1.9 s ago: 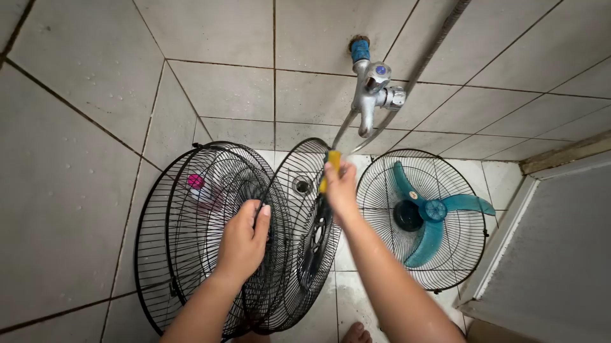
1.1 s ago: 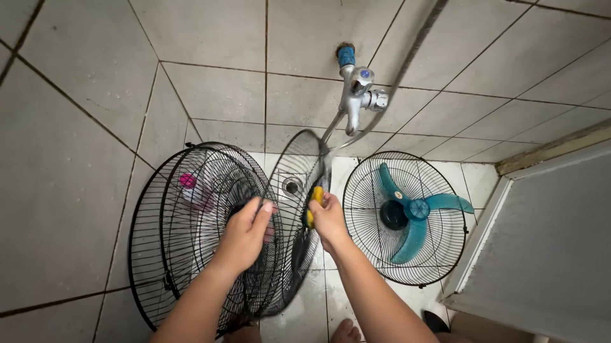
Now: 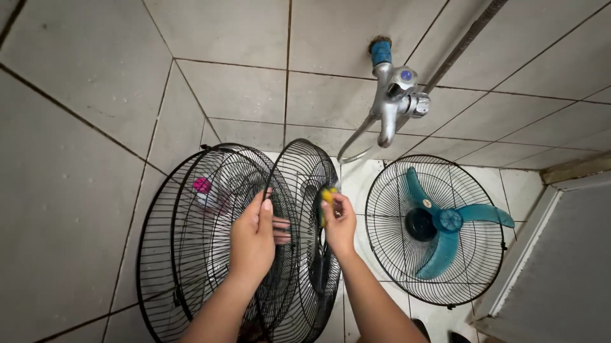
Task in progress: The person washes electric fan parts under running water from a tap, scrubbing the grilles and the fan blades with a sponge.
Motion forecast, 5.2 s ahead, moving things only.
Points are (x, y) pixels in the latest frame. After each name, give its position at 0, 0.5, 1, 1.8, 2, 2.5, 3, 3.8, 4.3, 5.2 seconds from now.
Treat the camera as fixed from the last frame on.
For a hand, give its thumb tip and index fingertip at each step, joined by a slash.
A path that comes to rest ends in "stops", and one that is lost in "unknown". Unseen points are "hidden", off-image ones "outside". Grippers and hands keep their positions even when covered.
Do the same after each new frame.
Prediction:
black wire rear fan grille: (301, 243) (314, 241) (312, 240) (298, 246) (299, 247) (282, 226) (284, 220) (292, 215) (301, 229) (306, 246)
yellow and green sponge: (327, 198) (348, 156) (354, 154) (355, 200) (333, 196) (323, 194) (336, 190) (326, 194) (348, 162) (353, 200)
left hand: (269, 202)/(272, 189) (281, 212)/(286, 197) (280, 223)/(287, 207) (265, 204)/(269, 204) (265, 210)/(276, 212) (237, 207)/(251, 202) (242, 205)/(255, 200) (253, 197)/(260, 187) (263, 218)/(273, 205) (265, 242)/(273, 243)
right hand: (325, 205)/(329, 198) (351, 160)/(349, 155) (357, 157)/(356, 153) (368, 193)/(359, 191) (341, 190)/(342, 185) (331, 186)/(331, 185) (346, 185)/(344, 185) (330, 200)/(334, 196) (352, 168)/(350, 166) (360, 196)/(355, 200)

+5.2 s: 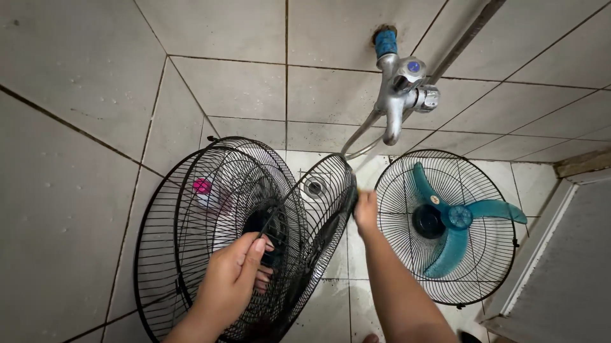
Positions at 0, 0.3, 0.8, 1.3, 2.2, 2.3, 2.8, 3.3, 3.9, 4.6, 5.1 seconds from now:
black wire rear fan grille: (305, 248) (312, 249) (358, 242) (334, 237) (303, 237) (302, 235) (310, 246) (311, 254) (284, 246) (277, 234) (278, 233)
yellow and green sponge: (357, 196) (352, 230) (386, 212) (370, 189) (340, 139) (342, 144) (314, 190) (348, 230) (326, 167) (328, 240) (325, 156)
left hand: (262, 245)/(272, 246) (273, 252)/(284, 256) (334, 296)/(333, 293) (321, 263)/(310, 213) (284, 224)/(287, 193) (282, 219)/(286, 191) (286, 192)/(307, 189) (298, 201)/(300, 184) (257, 201)/(262, 186) (227, 208)/(235, 196) (229, 209)/(234, 196)
right hand: (364, 191)/(360, 195) (362, 215)/(362, 211) (401, 175)/(376, 194) (375, 150)/(362, 169) (345, 144)/(341, 143) (341, 147)/(338, 144) (310, 209)/(309, 184) (358, 219)/(353, 212) (322, 179)/(325, 175) (336, 227)/(331, 233) (329, 157)/(330, 153)

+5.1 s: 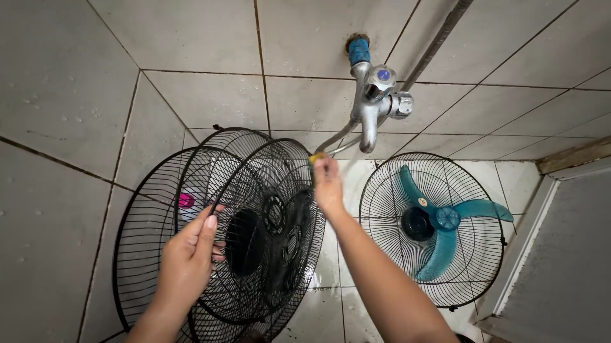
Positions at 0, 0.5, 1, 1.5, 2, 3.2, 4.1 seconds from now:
black wire rear fan grille: (267, 243) (264, 238) (263, 236) (277, 248) (276, 230) (280, 220) (285, 214)
yellow and green sponge: (316, 160) (323, 185) (320, 254) (291, 219) (324, 219) (309, 256) (334, 150)
left hand: (215, 220)/(221, 206) (210, 214)/(220, 202) (214, 204)/(222, 193) (225, 214)/(231, 200) (223, 206)/(230, 193) (239, 198)/(242, 183) (253, 196)/(255, 179)
right hand: (319, 161)/(320, 157) (321, 181)/(323, 182) (325, 244)/(322, 253) (293, 219)/(298, 220) (328, 212)/(328, 219) (308, 249)/(311, 247) (343, 139)/(335, 144)

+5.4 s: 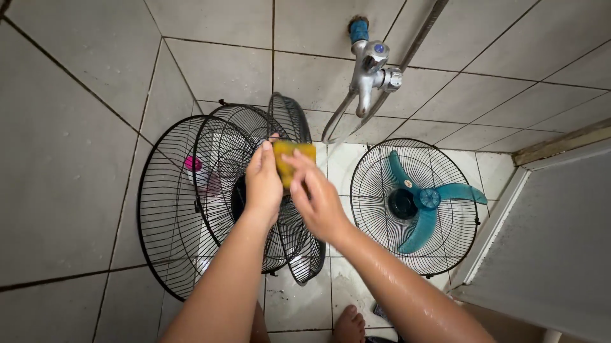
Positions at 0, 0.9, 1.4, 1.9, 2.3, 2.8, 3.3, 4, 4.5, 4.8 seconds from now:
black wire rear fan grille: (296, 200) (262, 193) (266, 188) (257, 188) (247, 191) (222, 197) (228, 196) stops
yellow and green sponge: (293, 162) (328, 228) (332, 152) (308, 152) (310, 196) (301, 177) (319, 170) (410, 211) (414, 251) (405, 244)
teal three-blade fan propeller: (428, 198) (428, 198) (428, 198) (428, 198) (428, 198) (428, 198) (428, 198) (428, 198) (424, 208) (416, 207)
left hand: (264, 141)/(281, 134) (209, 163)/(203, 155) (218, 156)/(218, 149) (209, 157)/(209, 149) (201, 156)/(201, 147) (189, 164)/(167, 152) (229, 202)/(218, 155) (312, 154)/(313, 155) (329, 155)/(334, 156) (326, 146)/(329, 150)
right hand: (294, 184)/(295, 182) (342, 220)/(330, 222) (348, 150)/(333, 144) (303, 164)/(309, 152) (309, 207)/(312, 211) (317, 174)/(308, 171) (338, 164)/(323, 161) (405, 208)/(415, 210) (410, 242)/(414, 246) (402, 236)/(402, 235)

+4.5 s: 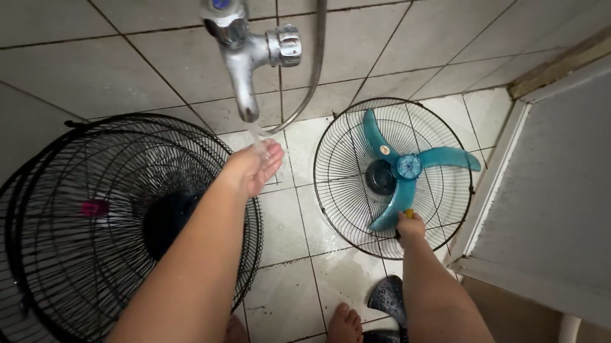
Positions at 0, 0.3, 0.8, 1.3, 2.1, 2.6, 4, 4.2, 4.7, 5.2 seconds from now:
yellow and green sponge: (406, 218) (389, 219) (356, 212) (333, 187) (278, 156) (246, 161) (321, 151) (282, 165) (258, 154) (271, 175)
teal three-blade fan propeller: (409, 168) (394, 175) (314, 162) (293, 156) (258, 168) (244, 169) (301, 159) (267, 156) (262, 187) (261, 188)
left hand: (266, 144)/(275, 143) (255, 136)/(264, 138) (302, 278)/(293, 196) (298, 233)/(291, 189) (213, 177)/(227, 172) (217, 165)/(241, 171) (303, 135)/(299, 130) (258, 141)/(257, 138) (243, 149)/(254, 145) (249, 151)/(243, 142)
right hand: (399, 210)/(405, 212) (384, 212)/(385, 209) (345, 199)/(342, 200) (318, 183)/(332, 181) (280, 146)/(292, 140) (240, 161)/(248, 159) (305, 155)/(311, 140) (272, 172)/(281, 157) (260, 149)/(258, 143) (265, 174)/(269, 177)

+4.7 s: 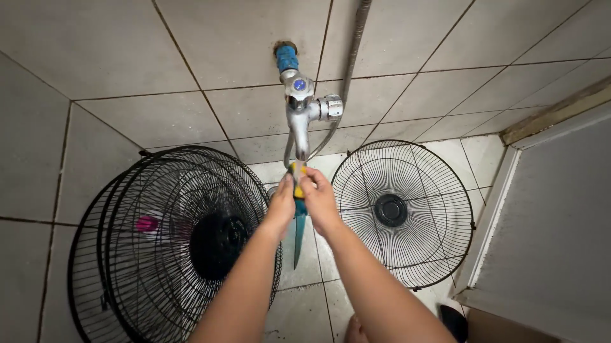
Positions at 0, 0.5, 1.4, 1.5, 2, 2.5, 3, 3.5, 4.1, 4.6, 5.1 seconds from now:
yellow and green sponge: (299, 180) (303, 198) (310, 206) (314, 204) (285, 182) (312, 205) (323, 206) (287, 201) (276, 203) (312, 206) (324, 201)
teal three-blade fan propeller: (300, 208) (299, 209) (297, 197) (292, 195) (271, 200) (286, 205) (283, 193) (259, 199) (245, 196) (245, 199) (249, 197)
left hand: (287, 175)/(292, 172) (291, 177)/(283, 169) (293, 199)/(292, 198) (283, 195)/(281, 197) (254, 213)/(259, 206) (257, 213)/(267, 207) (250, 207)/(261, 200) (248, 231)/(250, 221) (238, 234)/(247, 225) (237, 244)/(245, 232) (241, 246)/(247, 236)
right hand: (302, 176)/(299, 170) (299, 197)/(300, 199) (317, 199)/(314, 200) (318, 196)/(317, 199) (284, 186)/(290, 184) (312, 204)/(315, 202) (324, 203)/(329, 201) (286, 200)/(292, 192) (277, 203)/(283, 195) (312, 209)/(319, 205) (330, 191)/(323, 195)

